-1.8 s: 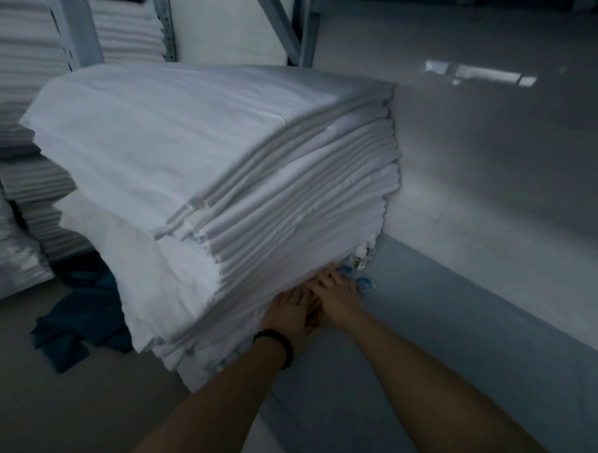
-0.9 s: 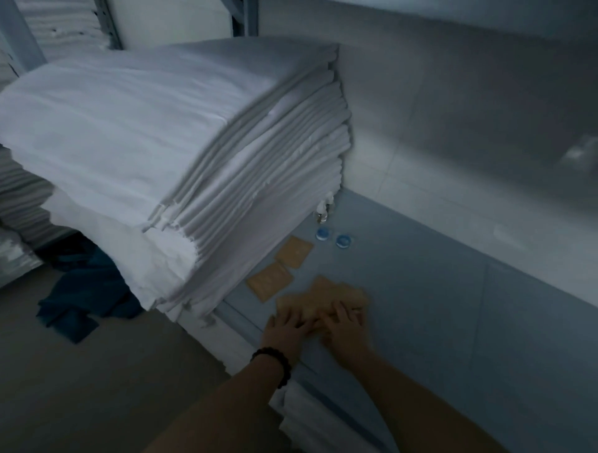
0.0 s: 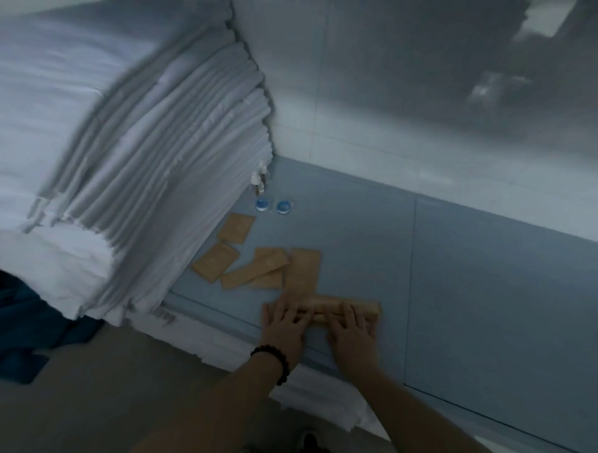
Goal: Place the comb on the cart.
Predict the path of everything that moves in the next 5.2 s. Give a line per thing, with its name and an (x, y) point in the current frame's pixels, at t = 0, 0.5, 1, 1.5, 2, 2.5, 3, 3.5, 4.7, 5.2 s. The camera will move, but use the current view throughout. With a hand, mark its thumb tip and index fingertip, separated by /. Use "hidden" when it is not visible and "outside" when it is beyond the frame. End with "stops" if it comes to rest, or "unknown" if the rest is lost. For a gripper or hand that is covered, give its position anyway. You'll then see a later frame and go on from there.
bundle of long brown paper packets: (320, 310) (333, 311) (345, 316) (349, 316) (345, 289) (288, 299) outside hidden hidden hidden
left hand: (299, 329)/(311, 303) (324, 339)/(316, 299) (339, 327)/(335, 302) (334, 307)/(336, 308) (332, 285)/(331, 287) (274, 316)/(277, 311) outside unknown
right hand: (328, 328)/(328, 305) (336, 337)/(350, 302) (349, 329)/(357, 306) (369, 350)/(370, 337) (361, 305)/(363, 295) (306, 308)/(303, 295) outside unknown

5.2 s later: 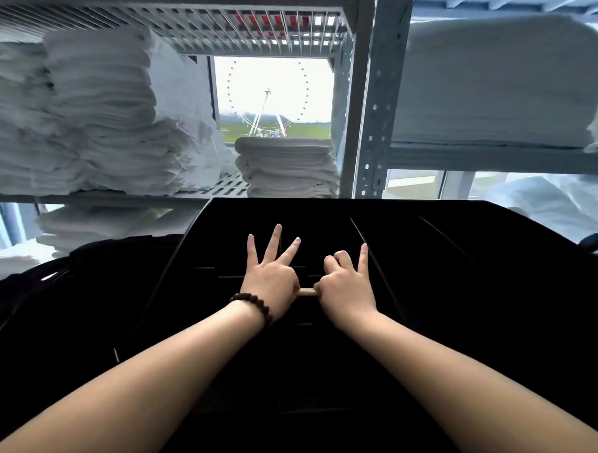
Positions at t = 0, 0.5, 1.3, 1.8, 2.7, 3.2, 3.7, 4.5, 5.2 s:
bundle of long brown paper packets: (307, 292) (310, 307) (309, 308) (319, 306) (319, 306) hidden hidden hidden hidden
left hand: (307, 288)/(300, 288) (305, 312)/(303, 304) (298, 306)/(296, 301) (321, 278)/(315, 250) outside unknown
right hand: (316, 287)/(318, 289) (321, 309)/(321, 294) (329, 301)/(328, 293) (338, 280)/(344, 255) outside unknown

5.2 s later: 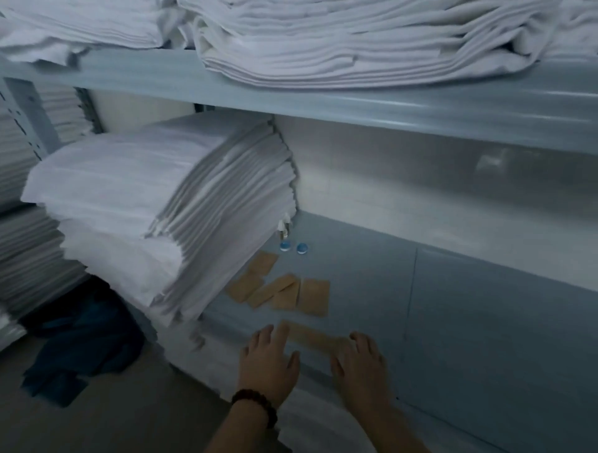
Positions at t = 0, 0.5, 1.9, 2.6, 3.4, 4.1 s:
pair of long brown comb packets: (272, 290) (272, 290) (269, 289) (284, 283) (326, 332) (326, 346)
left hand: (298, 345)/(286, 318) (297, 346)/(297, 324) (267, 291)/(270, 284) (270, 304)/(272, 298) (316, 325)/(321, 328) (324, 371)/(323, 338)
right hand: (333, 350)/(335, 333) (307, 364)/(310, 344) (276, 293)/(277, 285) (290, 291)/(292, 293) (341, 369)/(337, 352) (321, 358)/(333, 336)

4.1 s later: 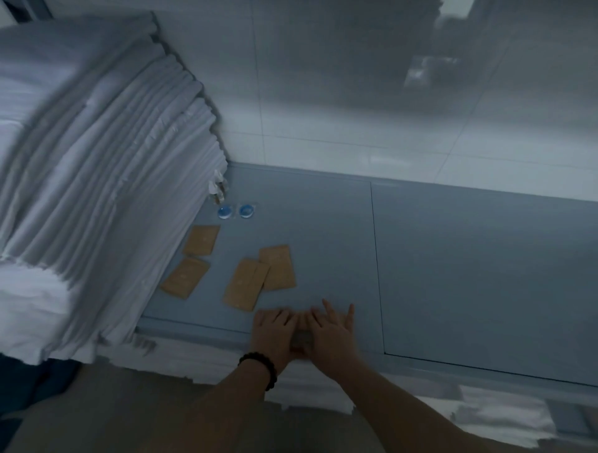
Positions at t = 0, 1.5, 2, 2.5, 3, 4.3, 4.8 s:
pair of long brown comb packets: (303, 322) (234, 380) outside hidden hidden hidden hidden
left hand: (307, 350)/(297, 312) (222, 419)/(219, 419) outside unknown
right hand: (300, 338)/(307, 308) (259, 372)/(263, 372) outside unknown

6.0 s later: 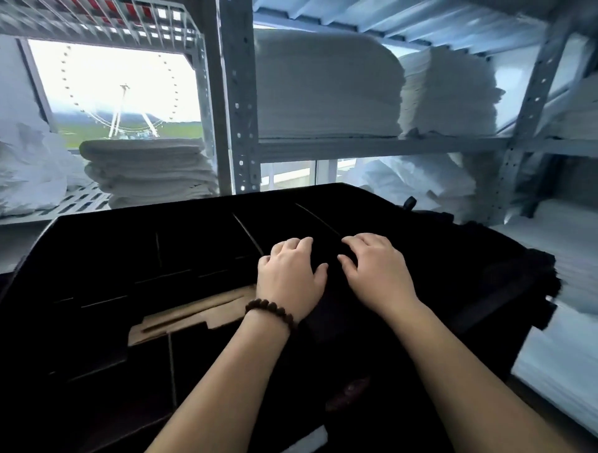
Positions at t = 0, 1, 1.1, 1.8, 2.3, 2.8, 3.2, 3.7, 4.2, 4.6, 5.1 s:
left hand: (325, 257)/(310, 230) outside outside unknown
right hand: (339, 251)/(343, 235) outside outside unknown

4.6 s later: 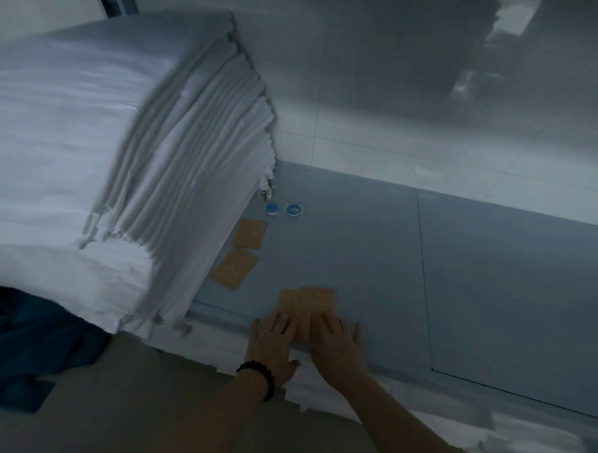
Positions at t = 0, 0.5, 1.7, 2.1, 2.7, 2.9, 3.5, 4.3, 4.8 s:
pair of wide brown paper packets: (307, 309) (307, 315) (284, 322) (247, 317) (229, 298) (226, 301) (239, 323) (263, 324) (264, 308)
pair of small square brown packets: (242, 251) (242, 251) (242, 251) (242, 251) (241, 253) (240, 254) (283, 285) (309, 313) (315, 296)
left hand: (300, 355)/(296, 315) (307, 357)/(302, 308) (283, 343)/(279, 322) (241, 345)/(245, 341) (209, 323)/(213, 319) (206, 324)/(210, 319) (223, 350)/(224, 346) (248, 348)/(250, 347) (249, 331)/(251, 327)
right hand: (311, 342)/(317, 311) (313, 358)/(321, 307) (290, 330)/(288, 326) (256, 309)/(258, 298) (232, 268)/(234, 241) (224, 270)/(231, 241) (265, 305)/(271, 276) (302, 354)/(295, 326) (313, 294)/(312, 290)

